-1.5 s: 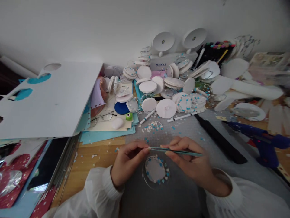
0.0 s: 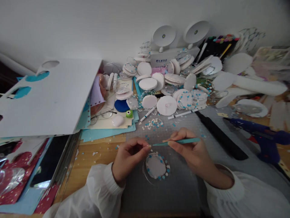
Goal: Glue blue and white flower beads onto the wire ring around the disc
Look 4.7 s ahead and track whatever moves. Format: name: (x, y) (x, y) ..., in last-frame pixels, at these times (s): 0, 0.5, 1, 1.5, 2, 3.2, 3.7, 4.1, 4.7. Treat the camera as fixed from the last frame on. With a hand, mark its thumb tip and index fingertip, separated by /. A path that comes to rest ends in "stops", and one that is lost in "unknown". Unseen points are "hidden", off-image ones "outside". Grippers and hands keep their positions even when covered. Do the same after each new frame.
teal tweezers: (176, 142) (175, 143) (181, 136) (181, 135) (182, 136) (132, 164) (132, 163) hidden hidden
blue hot glue gun: (261, 134) (261, 134) (261, 134) (261, 134) (261, 134) (261, 134) (264, 134) (264, 128) (188, 134)
white flower bead: (150, 146) (152, 148) (158, 139) (158, 138) (159, 138) hidden hidden hidden (148, 142)
left hand: (151, 148)/(149, 150) (152, 149)/(150, 151) (147, 145)/(144, 149) (146, 148)/(152, 143) (142, 143)/(147, 135) (131, 139)/(136, 150) (136, 139)/(138, 152) (142, 144)/(140, 159) (146, 146)/(144, 163)
right hand: (170, 143)/(174, 143) (169, 145)/(171, 143) (176, 135)/(180, 136) stops

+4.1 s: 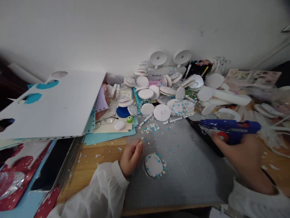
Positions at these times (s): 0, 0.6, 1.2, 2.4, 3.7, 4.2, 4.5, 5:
blue hot glue gun: (231, 128) (180, 135) (179, 136) (179, 138) (187, 135) (219, 136) (238, 137) (236, 137)
left hand: (144, 143)/(142, 157) (147, 146)/(145, 161) (150, 148)/(149, 162) (149, 149)/(148, 162) (148, 148)/(146, 162) (148, 147)/(146, 160) (148, 149)/(146, 163) (155, 139)/(158, 151)
right hand: (209, 132)/(221, 136) (176, 141)/(183, 148) (176, 142)/(183, 150) (175, 143)/(182, 149) (177, 138)/(185, 144) unknown

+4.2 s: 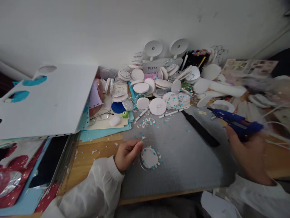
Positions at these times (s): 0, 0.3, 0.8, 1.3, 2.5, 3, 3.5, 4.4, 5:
teal tweezers: hidden hidden (146, 160) (170, 148) (170, 135) (171, 140) (171, 139) (166, 137) (166, 136)
blue hot glue gun: (213, 128) (230, 128) stops
white disc with beaded wire ring: (150, 158) (150, 158) (150, 158) (150, 158) (146, 156) (147, 154) stops
white flower bead: (143, 138) (142, 138) hidden hidden (151, 143) (151, 146) (151, 146) hidden hidden
left hand: (143, 142)/(141, 154) (142, 144)/(141, 157) (148, 133)/(151, 145) (149, 132)/(155, 144) (145, 145)/(146, 148) stops

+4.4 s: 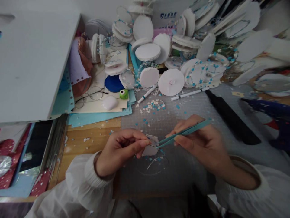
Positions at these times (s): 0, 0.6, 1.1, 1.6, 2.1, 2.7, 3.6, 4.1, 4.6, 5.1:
teal tweezers: (184, 133) (184, 132) (185, 131) (185, 131) (184, 132) (185, 132) (181, 133) (178, 125) (201, 109) (177, 112)
white disc with beaded wire ring: (150, 147) (149, 147) (149, 147) (149, 148) (149, 148) (149, 149) (150, 149) (150, 150) (154, 153) (154, 153)
right hand: (176, 137)/(178, 135) (178, 134)/(181, 132) (178, 133)/(182, 131) (177, 134)/(183, 133) (176, 134)/(182, 135) (174, 134)/(180, 135) (174, 134)/(180, 136) (177, 124)/(180, 126) (193, 110)/(197, 107) (167, 113)/(167, 112)

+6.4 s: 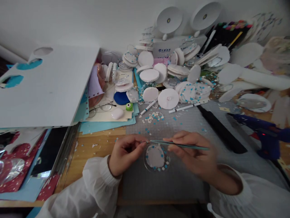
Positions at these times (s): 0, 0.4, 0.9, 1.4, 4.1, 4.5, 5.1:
teal tweezers: (179, 145) (176, 144) (176, 143) (175, 142) (134, 172) (136, 170) (139, 165)
blue hot glue gun: (264, 130) (264, 130) (264, 130) (264, 130) (264, 130) (264, 130) (259, 119)
blue flower bead: (148, 142) (149, 145) (150, 147) (149, 146) (134, 137) (138, 140) (142, 138)
left hand: (146, 143)/(148, 144) (150, 148)/(150, 146) (150, 149)/(150, 148) (150, 148)/(150, 148) (136, 151)/(141, 165) (142, 151)/(142, 165) (147, 147)/(144, 161)
right hand: (172, 147)/(175, 145) (170, 146)/(173, 143) (172, 145)/(175, 144) (172, 143)/(175, 143) (213, 177)/(214, 184) (270, 156)/(280, 157) (229, 131)/(261, 136)

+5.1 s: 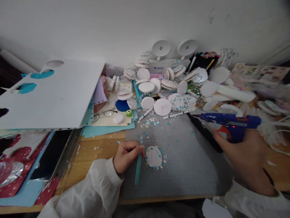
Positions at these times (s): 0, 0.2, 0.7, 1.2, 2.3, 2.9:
blue hot glue gun: (230, 122) (197, 120) (179, 134) stops
blue flower bead: (141, 138) (142, 138) (146, 143) stops
left hand: (146, 145)/(143, 159) (147, 146)/(144, 159) (148, 151)/(144, 164) (149, 152)/(143, 165) stops
right hand: (211, 133)/(233, 136) (185, 129)/(199, 131) (175, 139)/(183, 144) stops

